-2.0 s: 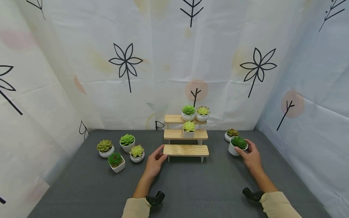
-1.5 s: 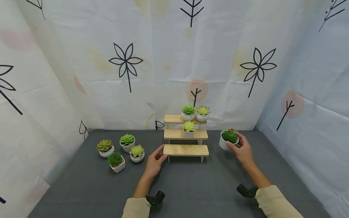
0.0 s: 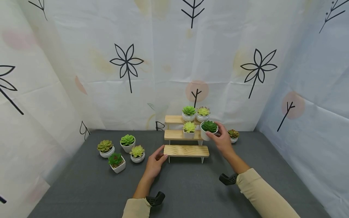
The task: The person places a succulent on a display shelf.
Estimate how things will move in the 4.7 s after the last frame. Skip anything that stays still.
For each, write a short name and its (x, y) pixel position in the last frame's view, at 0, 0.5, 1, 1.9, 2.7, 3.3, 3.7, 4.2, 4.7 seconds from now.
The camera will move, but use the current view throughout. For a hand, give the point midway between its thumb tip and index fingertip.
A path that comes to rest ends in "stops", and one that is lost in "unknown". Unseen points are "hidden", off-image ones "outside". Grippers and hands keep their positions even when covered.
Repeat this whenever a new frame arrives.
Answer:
right hand: (211, 127) (209, 128) (208, 128) (208, 127) (207, 127) (208, 128) (210, 129) (221, 135) (229, 140)

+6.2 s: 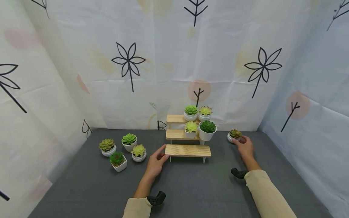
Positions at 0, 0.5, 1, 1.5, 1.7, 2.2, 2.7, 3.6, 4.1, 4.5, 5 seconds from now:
reddish-olive succulent in ribbed white pot: (235, 136) (234, 136) (234, 137) (232, 140) (231, 143) (228, 150) (226, 154) (221, 154) (216, 151) (211, 149) (209, 149)
right hand: (240, 139) (238, 138) (236, 138) (234, 142) (232, 144) (229, 151) (228, 155) (223, 154) (216, 151) (211, 150) (209, 150)

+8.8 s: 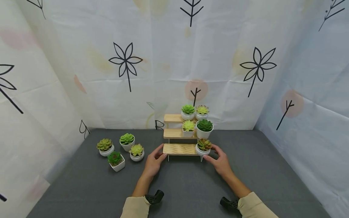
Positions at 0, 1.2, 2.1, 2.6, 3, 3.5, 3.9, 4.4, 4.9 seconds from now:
left hand: (164, 150) (163, 150) (164, 150) (160, 155) (156, 162) (136, 168) (118, 171) (105, 169) (109, 164)

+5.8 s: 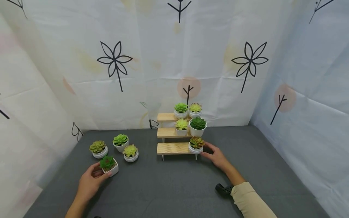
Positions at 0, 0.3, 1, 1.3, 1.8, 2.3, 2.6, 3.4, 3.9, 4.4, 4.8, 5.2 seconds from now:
green succulent with red center in square white pot: (109, 166) (111, 168) (121, 169) (125, 169) (132, 166) (142, 160) (148, 157) (161, 151) (166, 149) (173, 147) (175, 145) (178, 145)
left hand: (104, 168) (106, 169) (117, 171) (122, 170) (129, 167) (138, 161) (144, 158) (157, 153) (162, 151) (170, 148) (170, 146) (174, 146)

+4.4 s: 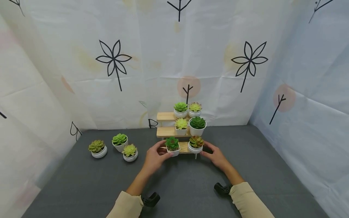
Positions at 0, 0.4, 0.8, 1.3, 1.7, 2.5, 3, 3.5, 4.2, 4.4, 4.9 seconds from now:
green succulent with red center in square white pot: (173, 147) (175, 145) (178, 144) stops
left hand: (169, 147) (170, 146) (173, 146) (175, 146) (175, 145) (171, 148) (162, 154) (149, 159) (130, 158) (126, 157) (124, 155)

